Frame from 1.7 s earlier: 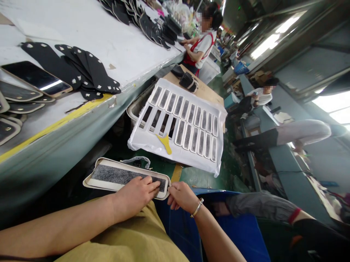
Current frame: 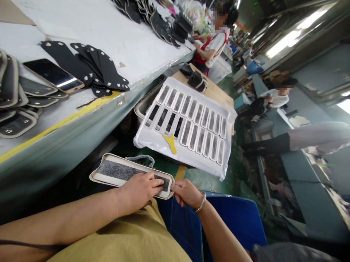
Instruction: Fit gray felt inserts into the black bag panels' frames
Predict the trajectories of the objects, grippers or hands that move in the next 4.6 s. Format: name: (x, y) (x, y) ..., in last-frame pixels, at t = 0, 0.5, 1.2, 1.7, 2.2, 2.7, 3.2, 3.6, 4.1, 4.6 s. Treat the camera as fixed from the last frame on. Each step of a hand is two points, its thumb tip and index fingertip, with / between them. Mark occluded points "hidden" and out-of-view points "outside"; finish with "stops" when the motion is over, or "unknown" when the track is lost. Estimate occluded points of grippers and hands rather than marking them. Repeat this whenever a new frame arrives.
black bag with cream-trimmed gray felt panel: (131, 177) (131, 177) (131, 177) (131, 176) (132, 178) (139, 183) (140, 182) (135, 178) (140, 182) (141, 182)
left hand: (152, 200)/(162, 190) (153, 205)/(163, 190) (154, 206)/(164, 190) (151, 213)/(163, 192) (153, 213)/(165, 193) (127, 157)/(128, 156) (106, 162)/(95, 161) (107, 160)/(98, 158) (165, 178)/(170, 178) (163, 177)/(168, 182)
right hand: (170, 187)/(174, 196) (176, 181)/(172, 195) (169, 185)/(173, 194) (178, 179)/(172, 194) (167, 187)/(173, 195) (166, 187)/(174, 195) (165, 186)/(173, 194) (168, 184)/(173, 188) (170, 184)/(171, 175) (173, 179)/(168, 178)

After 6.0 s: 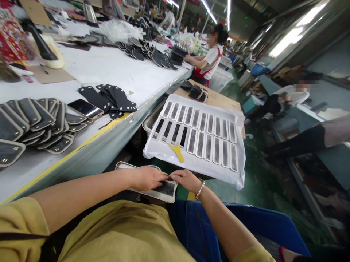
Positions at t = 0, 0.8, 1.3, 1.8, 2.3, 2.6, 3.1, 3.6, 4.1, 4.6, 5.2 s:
black bag with cream-trimmed gray felt panel: (148, 185) (148, 186) (144, 185) (144, 186) (143, 187) (143, 184) (142, 184) (141, 183) (141, 181) stops
left hand: (159, 185)/(169, 177) (150, 175)/(154, 179) (143, 171)/(150, 169) (142, 171)/(145, 175) (140, 173)/(144, 178) (132, 166)/(139, 167) (131, 167)/(137, 169) (129, 167)/(131, 173) (127, 165)/(132, 167) (122, 164)/(129, 166) (118, 162)/(125, 163)
right hand: (172, 177)/(168, 180) (162, 177)/(159, 177) (157, 175)/(155, 176) (155, 174)/(153, 176) (146, 173)/(141, 174) (146, 170)/(142, 172) (143, 170)/(140, 171) (140, 169)/(137, 169) (132, 167)/(129, 168) (130, 165)/(128, 166) (123, 163)/(121, 168)

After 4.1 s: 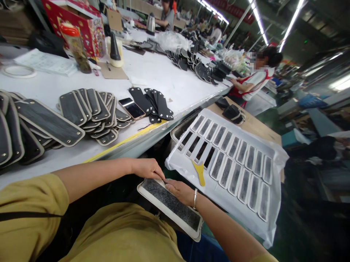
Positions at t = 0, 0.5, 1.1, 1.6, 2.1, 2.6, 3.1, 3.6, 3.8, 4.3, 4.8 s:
left hand: (159, 180)/(163, 184) (155, 177)/(160, 180) (152, 174)/(158, 176) (152, 176)/(159, 180) (175, 233)/(180, 229) (183, 230)/(179, 234) (186, 233)/(183, 231) (185, 228)/(181, 231) (183, 225)/(182, 226) (173, 225)/(176, 218) (169, 215)/(165, 217)
right hand: (165, 185)/(158, 182) (163, 182)/(157, 179) (158, 177)/(151, 179) (156, 177)/(151, 180) (197, 213)/(192, 199) (197, 243)/(194, 243) (197, 242)/(192, 241) (195, 237)/(197, 237) (197, 235)/(198, 224) (188, 253)/(184, 231) (178, 246)/(180, 226)

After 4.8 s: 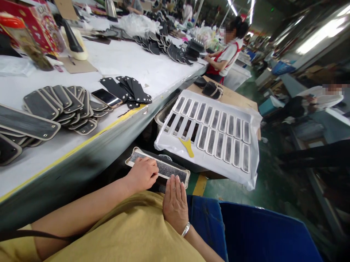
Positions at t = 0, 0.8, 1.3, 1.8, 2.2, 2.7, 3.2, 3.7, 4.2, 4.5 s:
left hand: (157, 174)/(154, 177) (141, 166)/(139, 169) (136, 163)/(137, 162) (129, 159)/(128, 162) (127, 160)/(128, 161) (136, 170)/(149, 150) (140, 173)/(150, 156) (131, 163)/(135, 143) (138, 166)/(141, 147) (146, 171)/(154, 154)
right hand: (169, 195)/(168, 181) (152, 188)/(158, 173) (139, 179)/(144, 164) (135, 176)/(139, 162) (132, 172)/(132, 158) (154, 185)/(157, 168) (148, 175)/(156, 157) (151, 178)/(160, 154) (183, 149)/(185, 146) (189, 151)/(193, 149)

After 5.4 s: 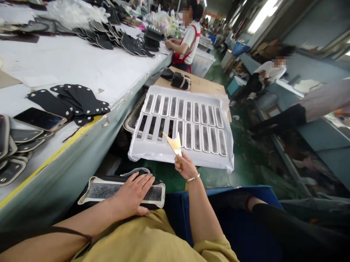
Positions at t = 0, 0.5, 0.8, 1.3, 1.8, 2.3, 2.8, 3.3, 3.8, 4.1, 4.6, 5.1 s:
black bag with cream-trimmed gray felt panel: (121, 193) (119, 195) (119, 194) (118, 195) (117, 194) (117, 194) (116, 193) (127, 193) (128, 195) (129, 198) (126, 201) (125, 200)
yellow forked hand tool: (176, 147) (177, 196) (175, 201) (185, 194) (179, 199) (172, 192) (171, 194) (171, 194) (169, 196) stops
left hand: (150, 212)/(157, 179) (151, 216)/(168, 195) (154, 214)/(167, 195) (155, 215)/(165, 196) (153, 214)/(163, 196) (152, 212)/(163, 194) (149, 212)/(162, 195) (163, 165)/(163, 168) (171, 179)/(164, 183) (170, 182)/(161, 187) (167, 175)/(167, 184) (166, 180)/(164, 190)
right hand: (177, 154)/(174, 154) (183, 199)/(182, 207) (179, 205)/(180, 209) (184, 204)/(181, 200) (177, 194)/(178, 201) (168, 180)/(171, 188) (168, 183)/(170, 189) (168, 181)/(171, 189) (168, 182)/(170, 188) (168, 187)/(169, 190) (168, 187)/(169, 191) (165, 186)/(167, 189)

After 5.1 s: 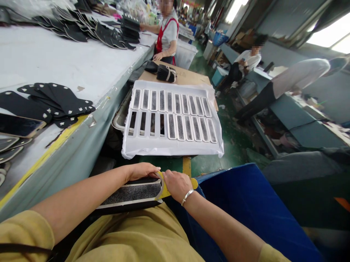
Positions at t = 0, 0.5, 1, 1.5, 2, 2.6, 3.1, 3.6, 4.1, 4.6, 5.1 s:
yellow forked hand tool: (167, 186) (166, 186) (168, 186) (169, 190) (172, 196) (183, 204) (179, 203) (172, 194) stops
left hand: (164, 169)/(163, 179) (162, 171)/(163, 181) (161, 173)/(159, 182) (160, 177)/(158, 185) (159, 186)/(164, 181) (162, 177)/(162, 180) (156, 201)/(158, 171) (154, 197)/(159, 168) (158, 194)/(165, 169) (155, 189)/(164, 170) (160, 194)/(163, 171)
right hand: (164, 176)/(166, 178) (162, 175)/(165, 178) (161, 175)/(164, 177) (163, 178)/(165, 181) (163, 185)/(167, 189) (182, 198)/(180, 200) (178, 203)/(179, 200) (172, 202)/(172, 193) stops

